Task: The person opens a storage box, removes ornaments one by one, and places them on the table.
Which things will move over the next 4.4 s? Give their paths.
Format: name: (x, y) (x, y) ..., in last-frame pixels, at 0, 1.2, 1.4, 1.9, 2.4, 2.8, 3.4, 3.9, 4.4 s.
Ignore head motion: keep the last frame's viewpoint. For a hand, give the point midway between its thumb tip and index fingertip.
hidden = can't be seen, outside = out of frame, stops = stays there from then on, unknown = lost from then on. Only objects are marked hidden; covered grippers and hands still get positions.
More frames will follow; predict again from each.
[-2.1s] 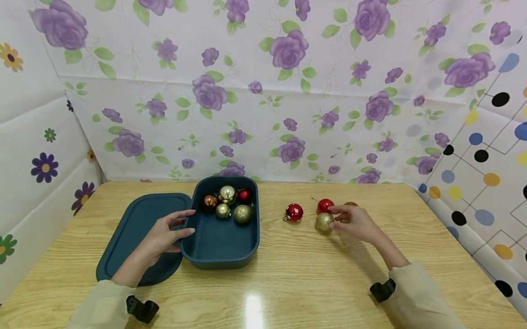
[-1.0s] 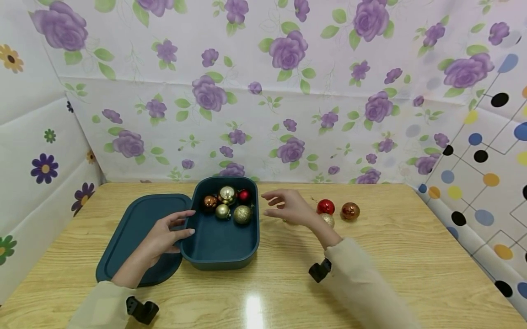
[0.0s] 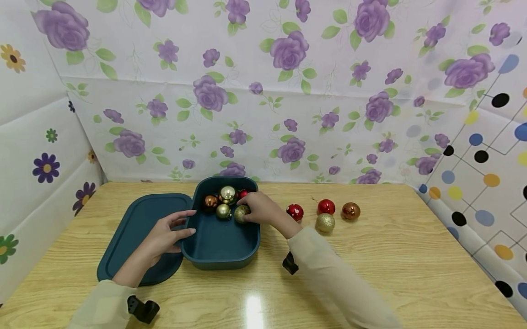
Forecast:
gold glitter ball ornament: (242, 215) (242, 213) (245, 209) (278, 199) (322, 195) (351, 199) (371, 207) (371, 210) (369, 210)
right hand: (237, 210) (238, 210) (242, 206) (275, 196) (319, 192) (347, 193) (368, 201) stops

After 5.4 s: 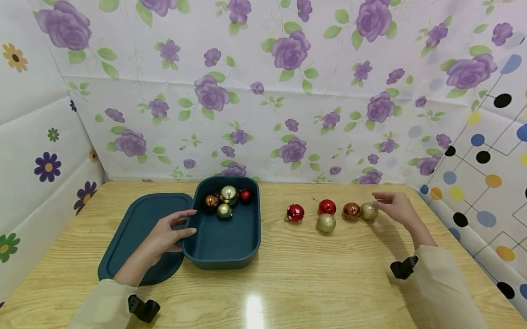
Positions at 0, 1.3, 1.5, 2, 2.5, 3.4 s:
right hand: (366, 197) (266, 187) (254, 188) (231, 189) (225, 190) (224, 189)

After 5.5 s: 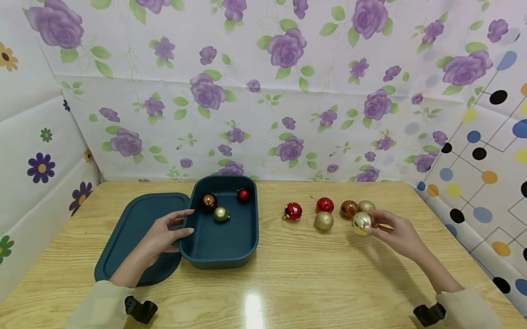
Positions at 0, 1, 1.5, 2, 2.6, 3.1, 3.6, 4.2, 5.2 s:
small matte gold ball ornament: (221, 214) (221, 214) (221, 214) (221, 214) (221, 214) (221, 214) (220, 213) (221, 213) (236, 211)
right hand: (360, 220) (365, 228) (367, 222) (330, 206) (261, 193) (224, 202) (216, 209) (216, 210) (234, 209)

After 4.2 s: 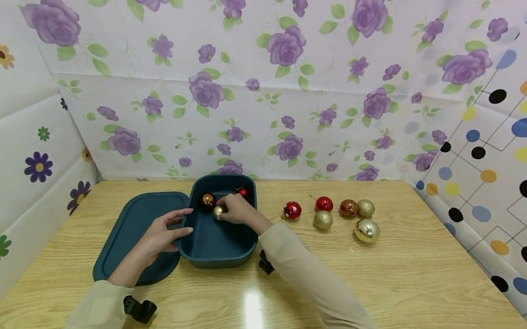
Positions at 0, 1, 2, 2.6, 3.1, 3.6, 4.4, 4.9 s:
small matte gold ball ornament: (220, 212) (235, 210) (325, 228) (333, 242) stops
right hand: (215, 209) (233, 209) (318, 227) (327, 237) (326, 239) (327, 235) (283, 210) (240, 199)

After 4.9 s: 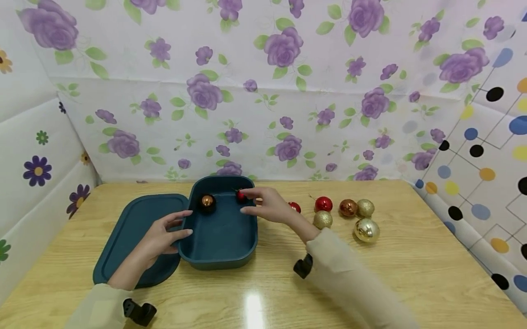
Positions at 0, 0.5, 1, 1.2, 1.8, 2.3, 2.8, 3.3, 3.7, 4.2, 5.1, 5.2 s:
shiny copper ball ornament: (207, 203) (207, 203) (207, 203) (205, 207) (204, 218) (220, 218) (262, 214) (296, 229) (303, 233) (301, 235) (299, 231) (299, 231)
right hand: (239, 200) (213, 199) (207, 201) (204, 204) (201, 216) (221, 215) (260, 213) (294, 226) (299, 230) (297, 232) (296, 224) (294, 220)

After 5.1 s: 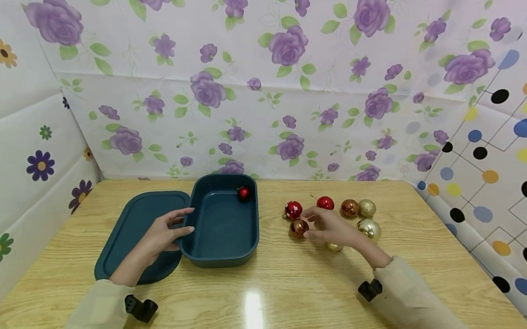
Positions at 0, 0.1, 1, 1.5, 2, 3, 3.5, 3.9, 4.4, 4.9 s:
small matte red ball ornament: (244, 194) (244, 194) (244, 194) (245, 190) (243, 193) (238, 200) (272, 208) (322, 211) (380, 213) hidden
right hand: (298, 223) (296, 219) (248, 191) (236, 188) (239, 196) (233, 198) (268, 206) (317, 210) (373, 210) unknown

